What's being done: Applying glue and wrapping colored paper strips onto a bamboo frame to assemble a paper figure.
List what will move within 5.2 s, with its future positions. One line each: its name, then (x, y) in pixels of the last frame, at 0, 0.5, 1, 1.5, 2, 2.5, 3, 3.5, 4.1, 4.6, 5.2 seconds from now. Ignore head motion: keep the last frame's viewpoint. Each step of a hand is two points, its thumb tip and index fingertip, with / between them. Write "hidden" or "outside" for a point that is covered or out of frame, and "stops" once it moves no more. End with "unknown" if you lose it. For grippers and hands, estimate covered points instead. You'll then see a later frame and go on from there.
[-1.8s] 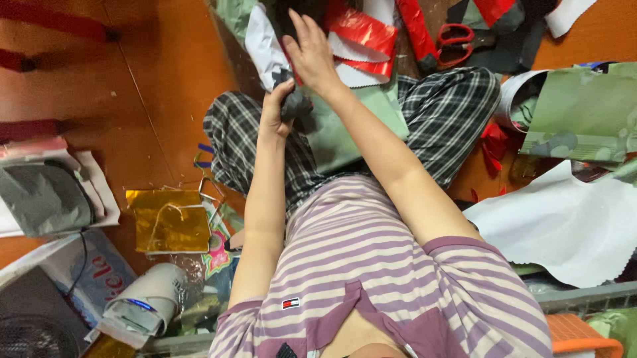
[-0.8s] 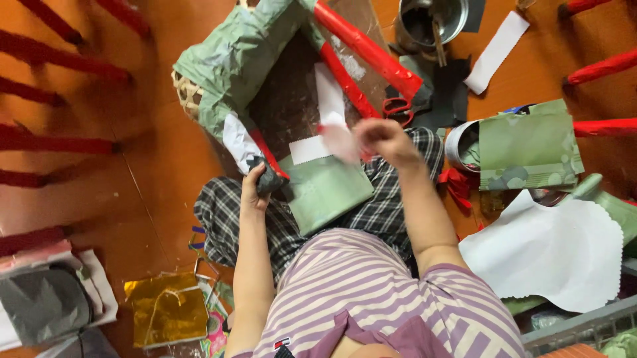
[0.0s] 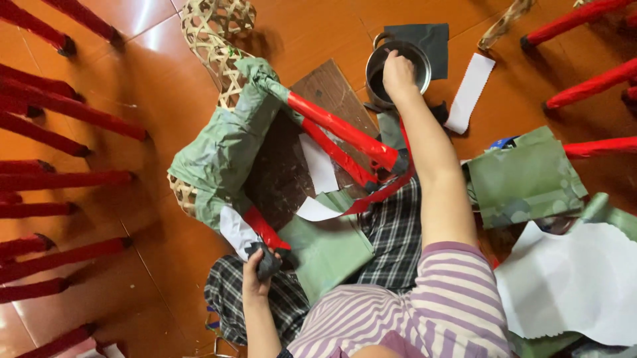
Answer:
bamboo and paper horse figure: (231, 134) (230, 135) (238, 156) (236, 180) (233, 206) (229, 208) (229, 208) (229, 208) (236, 218) (229, 212) (235, 212)
red paper strip with white back: (368, 202) (391, 184) (406, 176) (298, 235) (304, 230) (276, 235) (280, 220) (284, 217) (284, 220) (285, 217) (296, 217)
left hand: (259, 251)/(265, 248) (263, 251)/(269, 247) (268, 244)/(274, 243) (255, 235)/(258, 232) (228, 251)/(250, 237) (247, 251)/(251, 252) (245, 256)/(251, 259) (258, 246)/(246, 247) (266, 243)/(261, 232) (241, 246)/(261, 228) (273, 246)/(249, 237)
right hand: (392, 64)/(396, 56) (382, 80)/(372, 78) (386, 120)/(361, 96) (259, 245)/(242, 244) (259, 256)/(247, 262) (278, 236)/(265, 237) (286, 220)/(293, 220) (289, 221)/(294, 221) (289, 224)/(291, 226) (257, 242)/(265, 215) (254, 237)/(253, 238)

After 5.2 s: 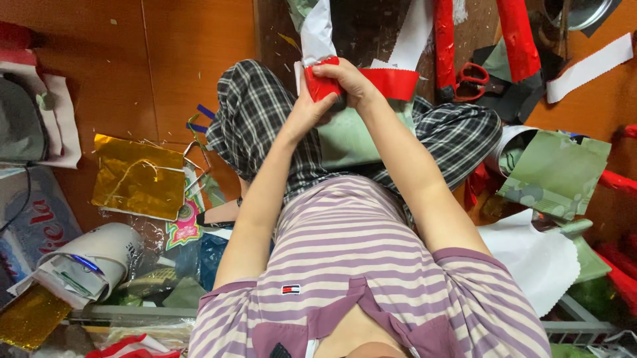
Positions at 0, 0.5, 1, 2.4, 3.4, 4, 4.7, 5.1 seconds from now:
bamboo and paper horse figure: (315, 18) (306, 8) (300, 2) (308, 14) outside outside outside outside
red paper strip with white back: (378, 82) (250, 41) (358, 44) (374, 71) (272, 68) (317, 41) (352, 41) (342, 45)
left hand: (334, 95)/(304, 63) (245, 25)/(188, 4) (320, 71)/(284, 50) (330, 91)/(309, 56) (270, 65)/(211, 59) (361, 12)/outside (322, 65)/(293, 28) (319, 70)/(270, 28)
right hand: (318, 70)/(313, 69) (307, 80)/(330, 31) (341, 61)/(339, 79) (304, 48)/(303, 68) (310, 38)/(305, 56) (312, 60)/(321, 47) (336, 49)/(335, 60) (340, 62)/(334, 75)

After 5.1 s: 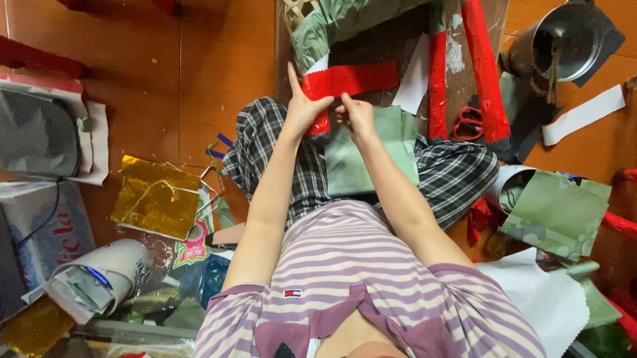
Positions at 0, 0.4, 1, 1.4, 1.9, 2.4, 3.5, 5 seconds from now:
bamboo and paper horse figure: (353, 14) (355, 14) (362, 6) (365, 7) (366, 8) (361, 7) outside (361, 5)
red paper strip with white back: (348, 80) (318, 94) (286, 83) (302, 37) (322, 37) (318, 48) (305, 73) (318, 85)
left hand: (328, 100)/(286, 65) (331, 105)/(301, 65) (268, 73)/(231, 51) (308, 55)/(286, 17) (313, 52)/(300, 20) (303, 63)/(273, 54) (317, 71)/(292, 52) (330, 80)/(323, 70)
right hand: (347, 95)/(342, 106) (314, 60)/(311, 76) (316, 59)/(309, 76) (324, 65)/(307, 57) (313, 49)/(321, 46) (330, 46)/(325, 55) (313, 46)/(343, 27) (301, 35)/outside

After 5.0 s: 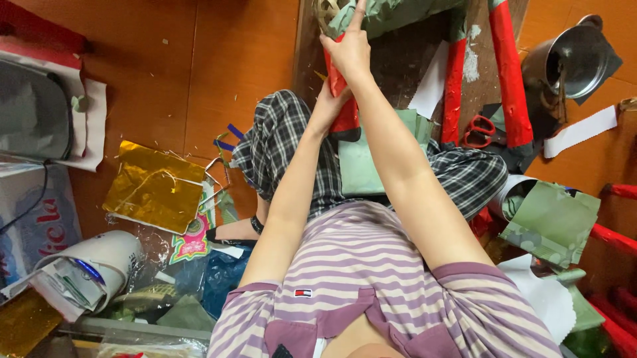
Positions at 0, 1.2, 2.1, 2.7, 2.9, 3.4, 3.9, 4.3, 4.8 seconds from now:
bamboo and paper horse figure: (388, 12) outside outside outside outside outside outside stops
stack of folded green paper: (373, 159) (373, 159) (373, 159) (373, 159) (373, 159) (373, 159) (382, 147) (388, 152) (388, 152)
left hand: (354, 85)/(345, 74) (360, 48)/outside (355, 37)/outside (358, 43)/outside (340, 27)/outside (341, 39)/outside (319, 93)/(323, 87) (354, 115)/(355, 112) (376, 122)/(373, 119)
right hand: (326, 36)/outside (473, 73)/outside (437, 57)/(451, 15) (442, 65)/(454, 23) (438, 65)/(458, 25) (429, 86)/(450, 34) (425, 141)/(436, 128) (485, 166)/(496, 159) (552, 172)/(550, 170)

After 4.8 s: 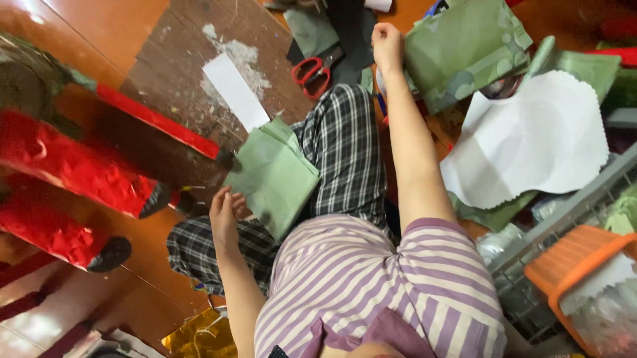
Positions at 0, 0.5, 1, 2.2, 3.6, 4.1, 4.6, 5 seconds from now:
red paper strip with white back: (378, 4) outside (316, 109) (216, 222) (249, 193) (219, 246) (147, 322) (121, 317)
red paper strip with white back: hidden hidden hidden hidden (222, 198) (186, 209) (147, 252) (147, 252)
left hand: (226, 193)/(229, 187) (232, 196)/(235, 191) (258, 184)/(281, 173) (229, 187)/(241, 184) (219, 203)/(222, 192) (229, 215)/(207, 211) (207, 202)/(207, 193) (174, 203)/(185, 195)
right hand: (376, 29)/(373, 29) outside (310, 122)/(314, 123) (266, 177)/(265, 179) (308, 104)/(309, 97) (275, 174)/(262, 168) (210, 175)/(170, 165) (188, 149)/(179, 142)

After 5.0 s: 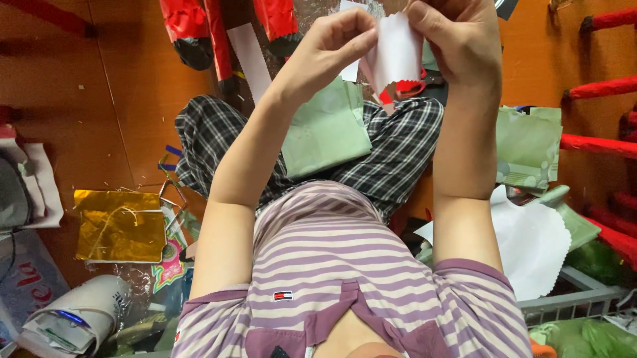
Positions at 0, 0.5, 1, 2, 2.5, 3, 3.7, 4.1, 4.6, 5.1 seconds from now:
red paper strip with white back: (395, 55) (386, 77) (340, 138) (343, 84) (362, 38) (334, 39) (342, 51) (342, 53) (339, 50) (332, 47)
wooden glue brush: (483, 11) (483, 11) (483, 11) (483, 11) (483, 11) outside outside (490, 0) (364, 25) (349, 55)
left hand: (376, 38)/(380, 42) (387, 57)/(385, 61) (343, 133)/(343, 126) (333, 78)/(334, 89) (324, 115)/(325, 100) (318, 99)/(313, 91) (317, 99)/(315, 100) (320, 102)/(316, 99) (319, 104)/(318, 99) (319, 99)/(317, 98)
right hand: (417, 12)/outside (393, 51)/(382, 14) (348, 121)/(339, 94) (373, 85)/(358, 65) outside outside outside (495, 33)/(493, 27) (382, 53)/(378, 40) (364, 87)/(358, 69)

